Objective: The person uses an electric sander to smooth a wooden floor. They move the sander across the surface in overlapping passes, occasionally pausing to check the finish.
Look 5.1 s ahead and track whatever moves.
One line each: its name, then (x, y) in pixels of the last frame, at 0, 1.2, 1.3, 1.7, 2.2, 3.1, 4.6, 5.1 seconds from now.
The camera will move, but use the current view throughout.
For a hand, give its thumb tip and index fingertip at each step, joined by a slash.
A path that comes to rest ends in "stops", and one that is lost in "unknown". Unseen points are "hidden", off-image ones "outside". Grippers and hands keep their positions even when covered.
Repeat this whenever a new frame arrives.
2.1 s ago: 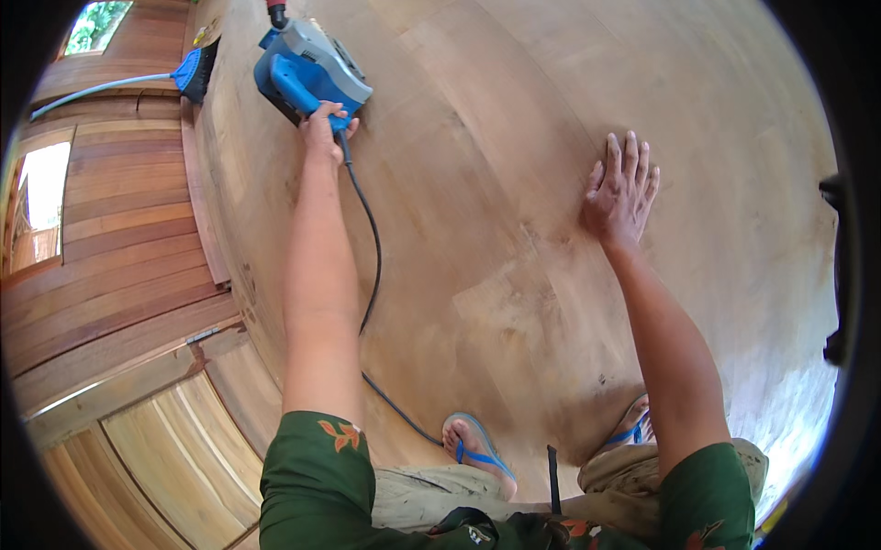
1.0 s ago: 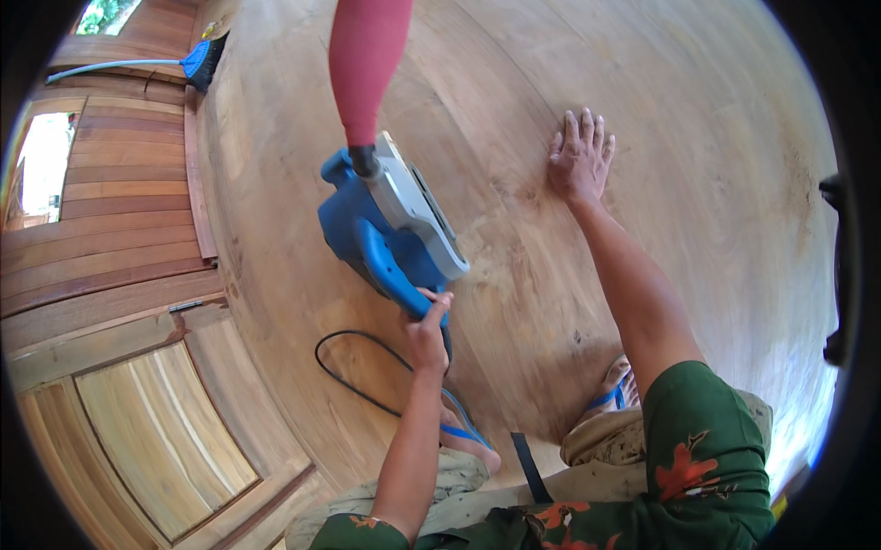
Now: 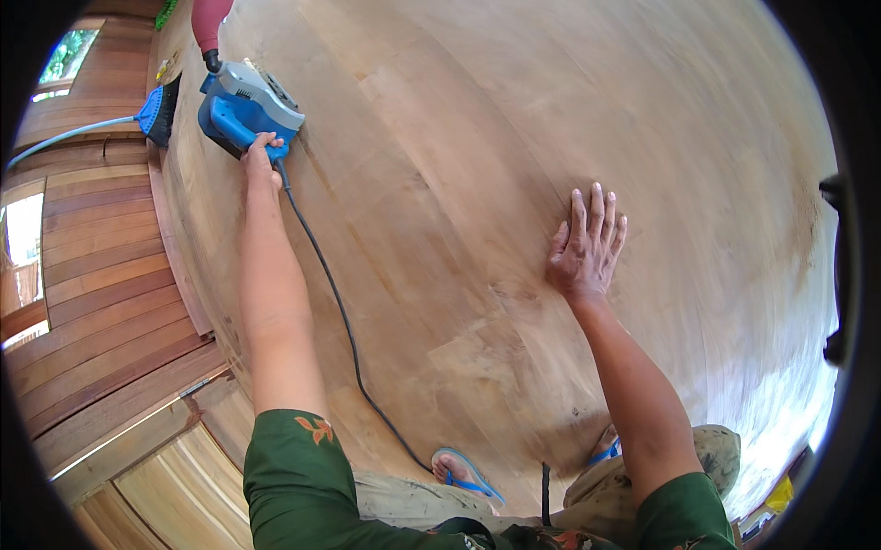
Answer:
blue belt sander with red dust bag: (249, 113) (295, 179) (314, 191) (376, 289) (296, 188) (283, 152) (293, 95) (405, 222)
black power cord: (344, 323) (366, 323) (382, 336) (336, 412) (371, 336) (354, 301) (359, 270) (374, 433)
left hand: (274, 135)/(267, 135) (336, 219)/(324, 219) (356, 236)/(348, 238) (429, 348)/(426, 353) (322, 213)/(322, 232) (306, 172)/(303, 181) (317, 117)/(311, 127) (470, 280)/(459, 294)
right hand: (567, 228)/(579, 192) (547, 173)/(556, 143) (552, 167)/(560, 139) (549, 173)/(557, 146) (554, 182)/(562, 152) (545, 193)/(564, 157) (584, 121)/(582, 87) (625, 162)/(625, 125)

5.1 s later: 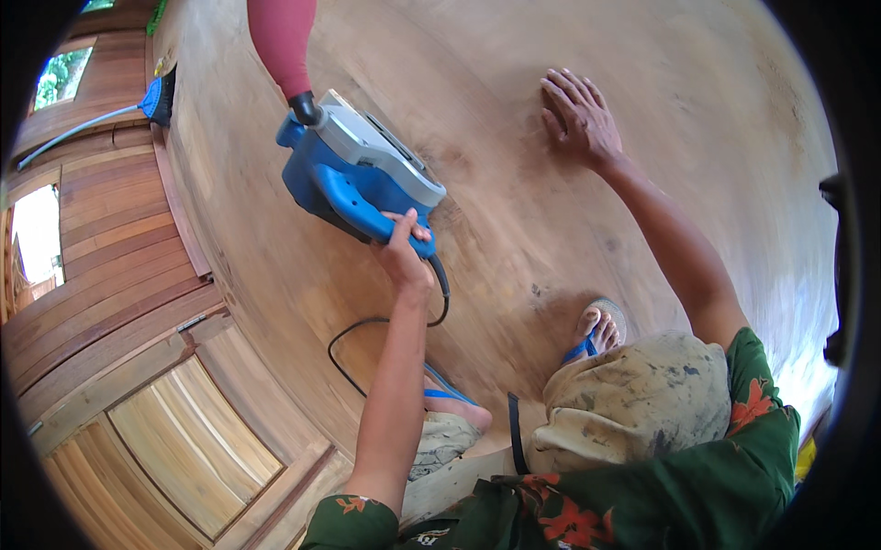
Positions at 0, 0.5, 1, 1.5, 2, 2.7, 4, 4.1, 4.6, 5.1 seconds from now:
blue belt sander with red dust bag: (358, 172) (409, 168) (492, 141) (568, 206) (616, 135) (509, 226) (562, 223) (621, 225) (631, 177) (519, 40)
black power cord: (339, 334) (360, 351) (461, 321) (587, 385) (660, 327) (557, 335) (532, 347) (584, 352) (616, 320) (550, 216)
left hand: (411, 212)/(402, 223) (452, 225)/(449, 239) (527, 205)/(526, 222) (581, 254)/(577, 267) (632, 187)/(630, 199) (528, 250)/(518, 254) (603, 273)/(588, 257) (655, 277)/(643, 259) (581, 274)/(545, 264) (534, 231)/(474, 230)
right hand: (551, 110)/(548, 79) (576, 108)/(575, 79) (626, 115)/(625, 83) (725, 231)/(739, 202) (772, 234)/(781, 208) (707, 259)/(720, 238) (583, 280)/(589, 255) (637, 276)/(641, 252) (644, 217)/(649, 202) (535, 70)/(539, 61)

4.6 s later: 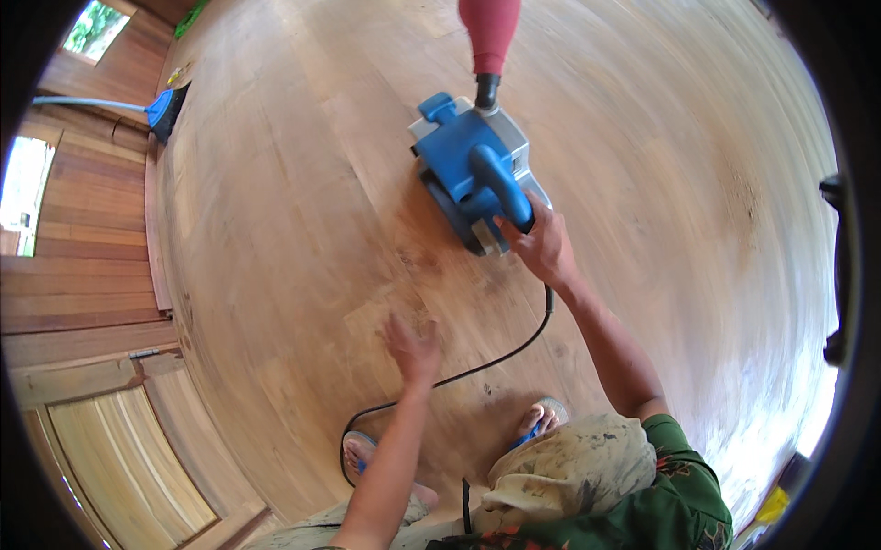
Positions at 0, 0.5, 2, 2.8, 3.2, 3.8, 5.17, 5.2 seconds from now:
blue belt sander with red dust bag: (475, 168) (358, 45) (394, 131) (368, 49) (402, 38) (406, 60) (433, 113) (433, 112)
black power cord: (468, 371) (385, 235) (347, 273) (382, 244) (414, 213) (424, 220) (234, 253) (235, 250)
left hand: (437, 318)/(388, 302) (379, 262)/(316, 258) (347, 228)/(305, 206) (358, 291)/(301, 267) (359, 283)/(311, 268) (336, 271)/(287, 256) (195, 238)/(203, 252) (192, 240)/(199, 255)
right hand: (501, 220)/(512, 202) (369, 71)/(381, 65) (411, 189)/(425, 175) (383, 69)/(395, 67) (404, 26)/(410, 22) (427, 77)/(437, 69) (444, 167)/(472, 166) (446, 168)/(473, 165)

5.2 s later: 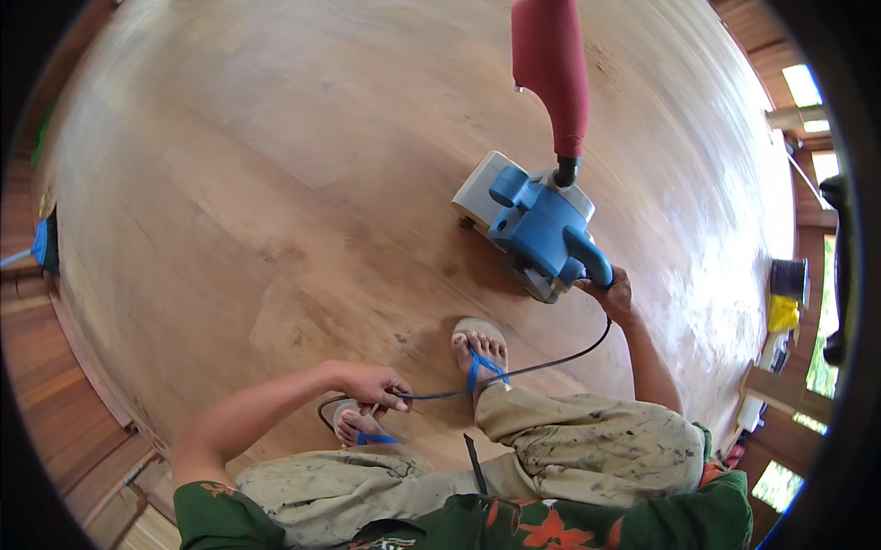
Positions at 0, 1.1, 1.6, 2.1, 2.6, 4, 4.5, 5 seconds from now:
blue belt sander with red dust bag: (533, 227) (516, 192) (476, 182) (477, 167) (510, 171) (549, 201) (525, 184) (493, 213)
black power cord: (461, 393) (477, 395) (501, 393) (512, 379) (512, 373) (487, 422) (491, 398) (477, 387)
left hand: (408, 411)/(402, 413) (385, 474)/(378, 479) (498, 522)/(503, 523) (524, 505)/(520, 496) (474, 508)/(475, 499) (363, 477)/(375, 474) (429, 516)/(432, 508) (461, 519)/(462, 515)
right hand: (575, 284)/(580, 272) (559, 248)/(565, 243) (506, 213)/(511, 192) (497, 175)/(505, 154) (539, 196)/(547, 190) (578, 258)/(585, 257) (540, 217)/(548, 221) (505, 236)/(512, 235)

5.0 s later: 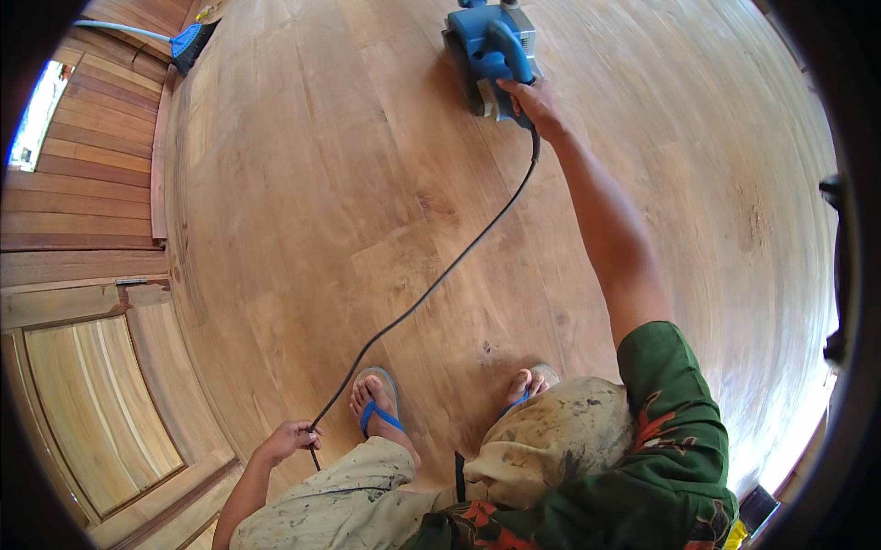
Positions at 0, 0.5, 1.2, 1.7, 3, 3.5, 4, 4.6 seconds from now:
blue belt sander with red dust bag: (491, 56) (475, 103) (477, 46) outside (512, 88) (373, 35) (275, 38) (248, 86)
black power cord: (427, 293) (393, 307) (422, 357) (440, 281) (584, 441) (501, 353) (373, 186) (294, 412)
left hand: (315, 435)/(320, 434) (270, 386)/(273, 384) (316, 458)/(318, 455) (399, 501)/(405, 493) (607, 298)/(624, 319) (476, 140)/(493, 166) (359, 67)/(368, 85) (356, 312)/(373, 315)
right hand: (499, 82)/(509, 91) (493, 160)/(503, 165) (494, 113)/(501, 118) outside (574, 261)/(568, 218) (605, 173)/(596, 143) (301, 25)/(341, 3) (267, 145)/(282, 144)

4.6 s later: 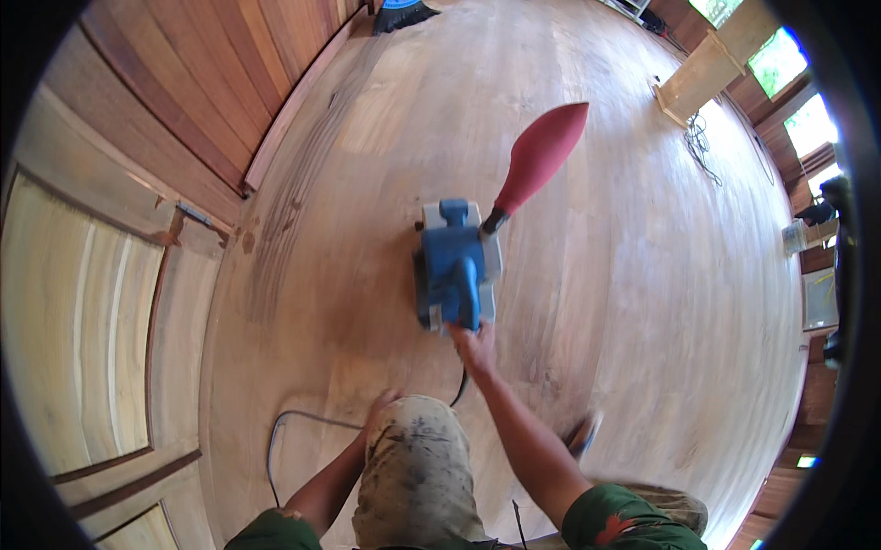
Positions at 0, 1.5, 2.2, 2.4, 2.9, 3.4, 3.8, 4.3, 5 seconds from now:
blue belt sander with red dust bag: (457, 267) (415, 94) (415, 81) (420, 85) (458, 118) (490, 150) (497, 131) (461, 117) (438, 121)
black power cord: (324, 419) (388, 230) (371, 180) (371, 192) (373, 261) (387, 291) (416, 257) (407, 248) (442, 263)
left hand: (402, 393)/(404, 395) (266, 288)/(241, 293) (318, 105)/(317, 102) (288, 143)/(290, 135) (258, 260)/(259, 249) (258, 263)/(264, 252) (258, 263)/(252, 245) (231, 248)/(227, 248) outside
right hand: (450, 326)/(454, 329) (406, 122)/(411, 128) (401, 112)/(404, 119) (406, 117)/(410, 124) (436, 156)/(439, 163) (468, 194)/(473, 198) (485, 163)/(490, 169) (444, 152)/(450, 153) (431, 159)/(431, 165)

